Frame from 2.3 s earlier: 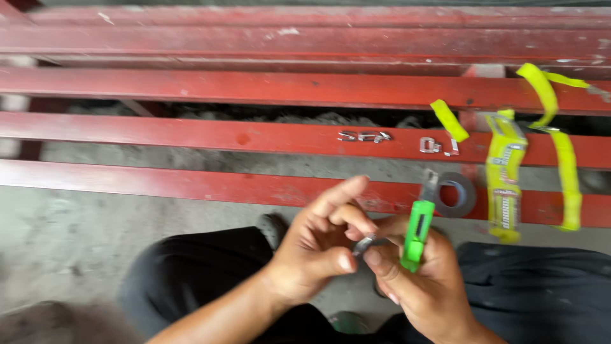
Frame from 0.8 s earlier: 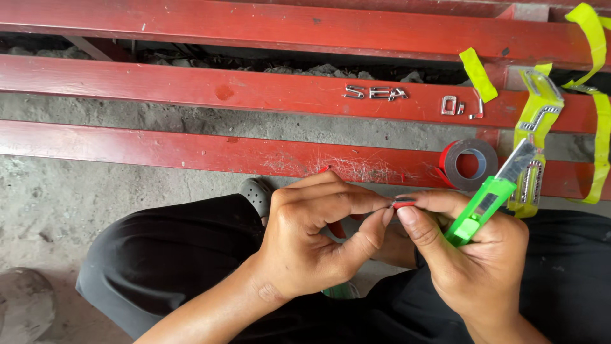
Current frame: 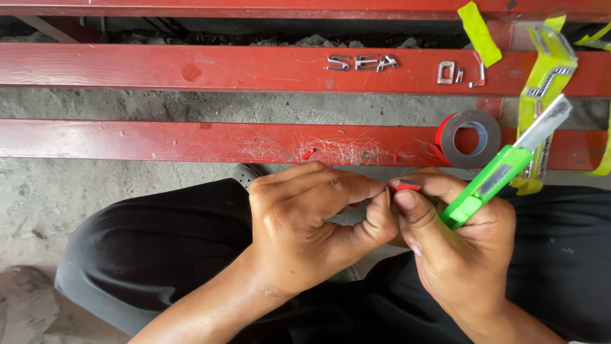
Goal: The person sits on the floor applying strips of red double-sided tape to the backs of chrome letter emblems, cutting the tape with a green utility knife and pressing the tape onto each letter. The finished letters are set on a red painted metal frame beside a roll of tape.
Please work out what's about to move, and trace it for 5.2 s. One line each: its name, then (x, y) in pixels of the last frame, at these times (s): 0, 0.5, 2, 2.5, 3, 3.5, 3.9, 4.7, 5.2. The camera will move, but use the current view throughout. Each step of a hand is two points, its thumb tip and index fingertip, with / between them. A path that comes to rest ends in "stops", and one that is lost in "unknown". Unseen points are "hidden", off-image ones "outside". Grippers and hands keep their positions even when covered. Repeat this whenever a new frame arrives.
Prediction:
green utility knife: (498, 172) (505, 159) outside outside outside (505, 213) (484, 226) (428, 179) (420, 196)
chrome letter emblem with red tape backing: (406, 187) (420, 180) outside outside outside (415, 206) (392, 209) (362, 190) (336, 137)
left hand: (390, 191)/(378, 187) (309, 164)/(314, 161) (310, 157)/(289, 164) (314, 137)/(279, 160) (304, 146)/(305, 137) (384, 225)/(387, 190) (376, 220)/(383, 197) (348, 184)/(353, 177) (327, 135)/(332, 132)
right hand: (405, 198)/(396, 192) (435, 191)/(416, 178) outside outside outside (416, 213)/(420, 198) (399, 207)/(402, 192) (373, 196)/(374, 173) (382, 208)/(379, 191)

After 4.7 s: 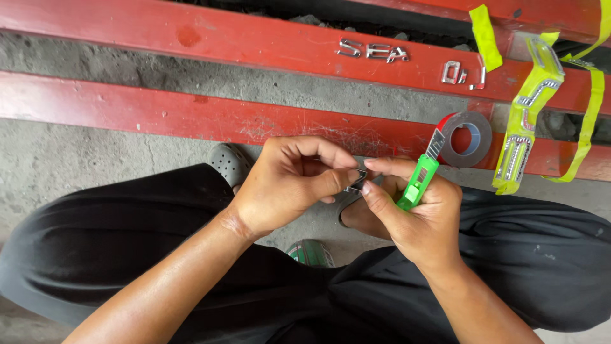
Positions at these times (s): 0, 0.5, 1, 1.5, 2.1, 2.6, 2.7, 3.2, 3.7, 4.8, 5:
green utility knife: (421, 176) (409, 190) (379, 185) (362, 177) (358, 178) (357, 176) (357, 175) (361, 181) (360, 189) (361, 201) (374, 214)
chrome letter emblem with red tape backing: (359, 181) (339, 127) (331, 130) (330, 133) hidden hidden hidden hidden hidden hidden hidden
left hand: (349, 174)/(353, 168) (330, 124)/(335, 122) (322, 145)/(336, 120) (322, 136)/(336, 126) (318, 133)/(338, 124) (322, 130)/(334, 126) (320, 130)/(330, 126) (320, 131)/(326, 123) (322, 131)/(329, 123) (323, 132)/(333, 125) (318, 134)/(336, 127)
right hand: (367, 187)/(371, 166) (372, 199)/(370, 183) (376, 197)/(372, 184) (367, 189)/(368, 173) (364, 188)/(365, 176) (365, 185)/(366, 171) (365, 184)/(366, 170) (364, 190)/(374, 188) (364, 198)/(379, 200) (372, 218)/(384, 215) (378, 219)/(387, 219)

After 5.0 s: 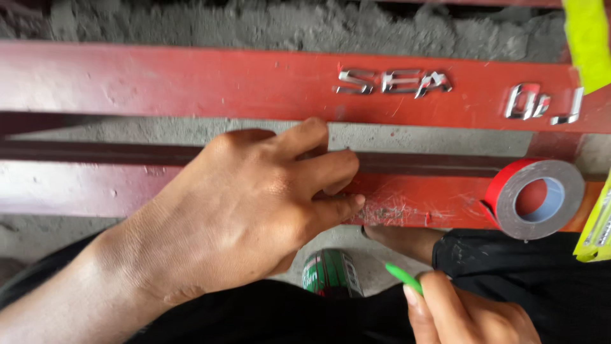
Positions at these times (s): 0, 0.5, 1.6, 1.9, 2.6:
green utility knife: (403, 276) (380, 243) (384, 243) (423, 270) (406, 243)
left hand: (315, 224)/(344, 208) (312, 224)/(341, 206) (327, 226)/(328, 211) (311, 223)/(334, 216) (315, 242)/(345, 233)
right hand: (409, 285)/(422, 285) (387, 259)/(401, 265) (394, 261)/(412, 263) (429, 287)/(447, 288) (419, 256)/(440, 260)

